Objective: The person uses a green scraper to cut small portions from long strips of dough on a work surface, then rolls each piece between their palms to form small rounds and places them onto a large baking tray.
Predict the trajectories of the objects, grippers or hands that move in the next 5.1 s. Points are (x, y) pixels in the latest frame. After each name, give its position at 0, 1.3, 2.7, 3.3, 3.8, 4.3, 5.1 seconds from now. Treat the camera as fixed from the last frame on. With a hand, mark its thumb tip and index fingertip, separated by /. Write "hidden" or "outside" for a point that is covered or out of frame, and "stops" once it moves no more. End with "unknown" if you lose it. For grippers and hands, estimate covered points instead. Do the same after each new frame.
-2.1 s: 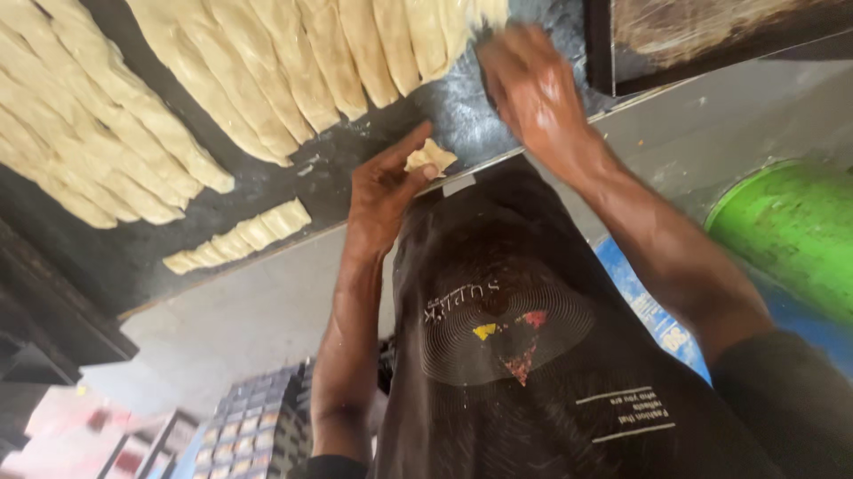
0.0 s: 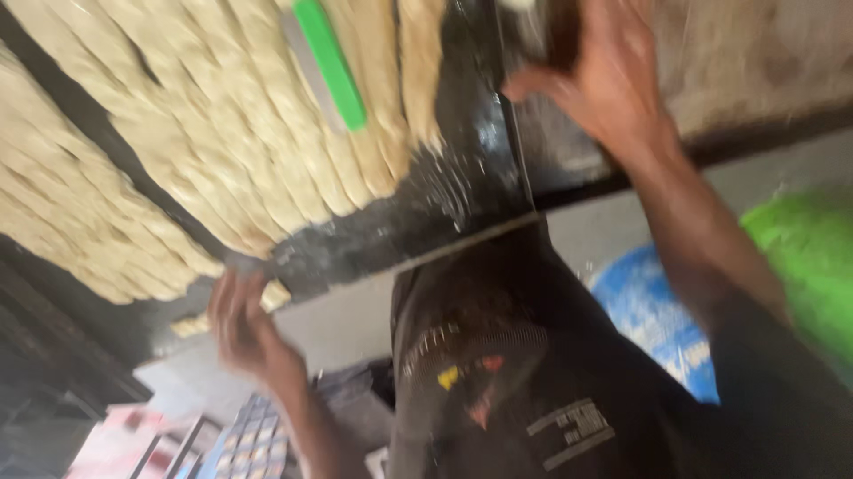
small dough piece: hidden (273, 207) (402, 227) hidden hidden hidden hidden
small dough piece: hidden (218, 307) (218, 307) (218, 307) (218, 307) (152, 301) (315, 277)
left hand: (252, 292)/(251, 280) (277, 222)/(260, 195) (402, 241)/(410, 212) (281, 231)/(288, 217) (205, 306)/(179, 299) (176, 301)/(148, 274) (314, 280)/(323, 249)
right hand: (538, 106)/outside (343, 232)/(322, 229) (419, 267)/(402, 251) unknown

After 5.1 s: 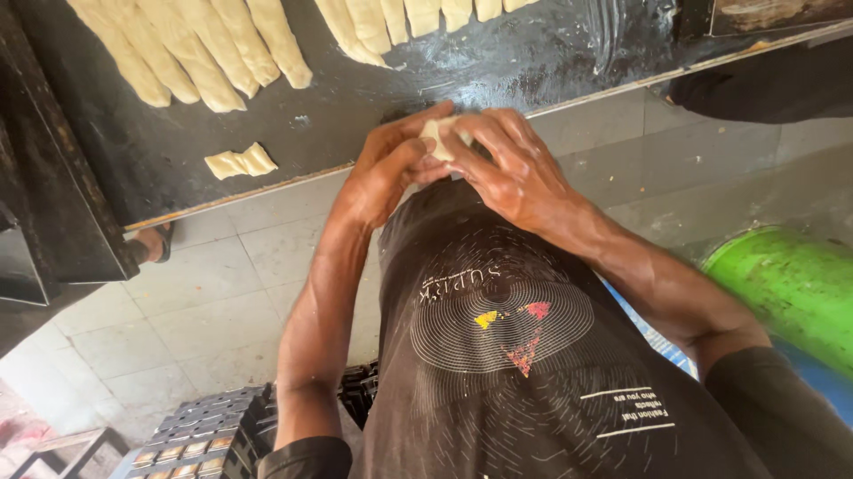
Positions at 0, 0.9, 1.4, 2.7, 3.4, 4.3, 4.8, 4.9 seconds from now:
small dough piece: (440, 137) (543, 115) outside hidden hidden hidden hidden hidden
small dough piece: hidden hidden hidden (457, 126) (445, 141) (546, 114) (642, 12) outside
small dough piece: hidden hidden hidden (445, 95) (445, 95) (445, 95) (389, 130) (387, 127)
left hand: (434, 143)/(451, 111) (516, 145)/(546, 110) (158, 181)/(129, 160) (409, 107)/(391, 79) (450, 150)/(441, 105) (536, 121)/(550, 99) (385, 137)/(389, 114) (393, 150)/(405, 129)
right hand: (454, 169)/(437, 142) (548, 126)/(547, 96) (730, 16)/outside (461, 126)/(451, 85) (452, 137)/(457, 120) (555, 132)/(565, 115) unknown

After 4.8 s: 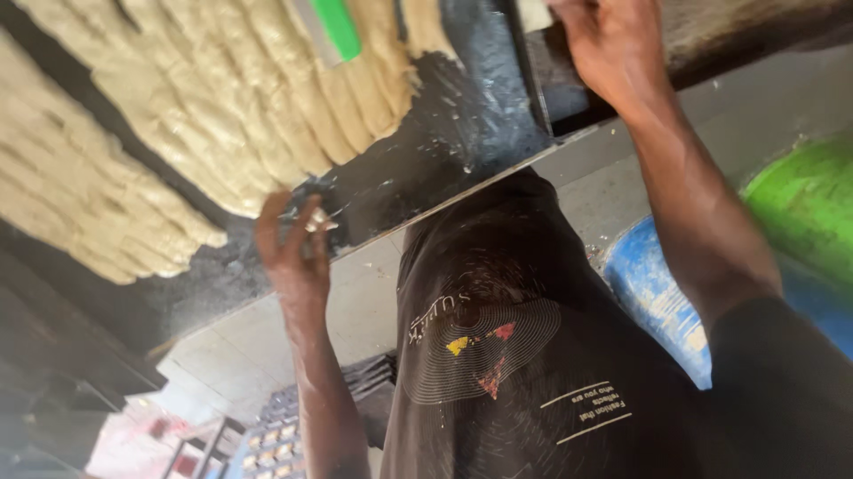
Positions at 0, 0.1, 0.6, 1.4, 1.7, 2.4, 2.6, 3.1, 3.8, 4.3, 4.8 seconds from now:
long dough strip: (127, 160) (127, 160) (127, 160) (127, 160) (127, 160) (127, 160) (127, 160) (127, 160) (127, 160) (318, 170) (397, 173)
small dough piece: (529, 43) (547, 11) hidden hidden hidden hidden (516, 57) hidden hidden hidden hidden
small dough piece: (317, 221) (318, 214) (315, 186) (393, 242) (405, 241) (474, 199) (528, 132) (631, 15) hidden hidden hidden
left hand: (321, 221)/(315, 203) (336, 224)/(338, 207) (319, 197)/(321, 183) (409, 243)/(395, 189) (403, 225)/(412, 192) (463, 205)/(480, 176) (458, 207)/(474, 161) (308, 250)/(309, 232) (277, 285)/(276, 271) (309, 164)/(232, 109) (314, 240)/(268, 206)

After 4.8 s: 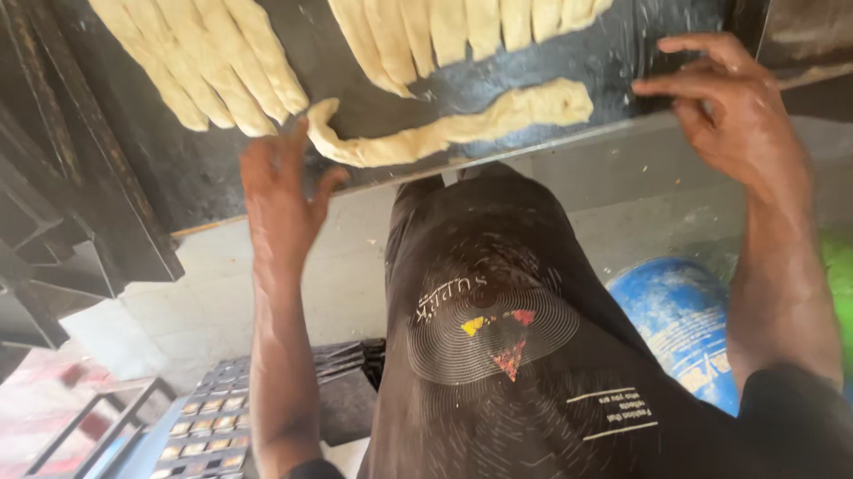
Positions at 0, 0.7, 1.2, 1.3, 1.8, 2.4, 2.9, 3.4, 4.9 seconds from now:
long dough strip: (450, 130) (431, 138) (532, 139) (545, 125) (643, 111) (726, 83) (689, 77) (655, 123) (655, 123)
left hand: (340, 183)/(306, 127) (561, 159)/(546, 80) (474, 155)/(488, 120) (460, 160)/(476, 128) (463, 157)/(467, 124) (483, 151)/(482, 97) (401, 190)/(377, 149) (429, 150)/(392, 102) (489, 195)/(474, 171)
right hand: (658, 106)/(623, 82) (582, 109)/(572, 84) (575, 181)/(630, 67) (567, 192)/(609, 80) (520, 207)/(539, 110) (510, 223)/(519, 120) (503, 101)/(488, 40) unknown

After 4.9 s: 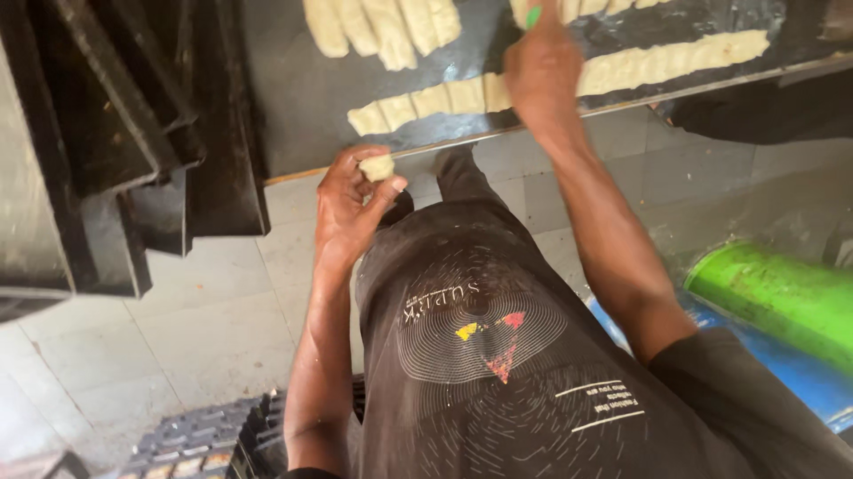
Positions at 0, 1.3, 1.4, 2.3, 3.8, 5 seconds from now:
green-handled dough scraper: (533, 17) (617, 36) (640, 55) hidden hidden outside
small dough piece: (377, 166) (417, 135) (403, 141) (374, 147) (430, 130) (583, 53)
left hand: (397, 178)/(384, 154) (429, 141)/(423, 108) (423, 156)/(413, 104) (389, 157)/(381, 121) (427, 136)/(432, 107) (453, 134)/(467, 105)
right hand: (521, 40)/outside (617, 51)/(654, 6) (626, 56)/(661, 15) (651, 29)/(651, 14) (443, 156)/(445, 156) (594, 55)/(610, 37)

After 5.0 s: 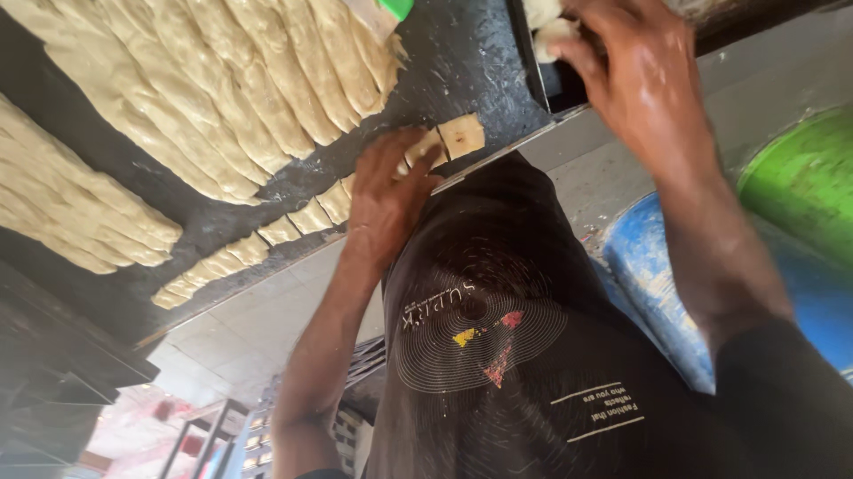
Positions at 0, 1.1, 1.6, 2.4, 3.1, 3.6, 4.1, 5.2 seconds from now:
small dough piece: (553, 40) hidden hidden hidden (632, 27) (632, 27) hidden hidden
small dough piece: (421, 149) (475, 103) (432, 179) (481, 71) hidden hidden hidden hidden
small dough piece: (461, 136) (461, 136) (461, 136) (461, 136) (461, 136) (459, 84) (386, 229) (505, 14)
left hand: (434, 174)/(436, 146) (472, 112)/(469, 78) (424, 183)/(437, 152) (456, 127)/(485, 73) (422, 176)/(416, 162) (382, 134)/(398, 107) (430, 178)/(414, 122) (463, 90)/(484, 46)
right hand: (563, 47)/(577, 20) (511, 136)/(508, 109) (440, 198)/(430, 178) (502, 85)/(486, 56) unknown

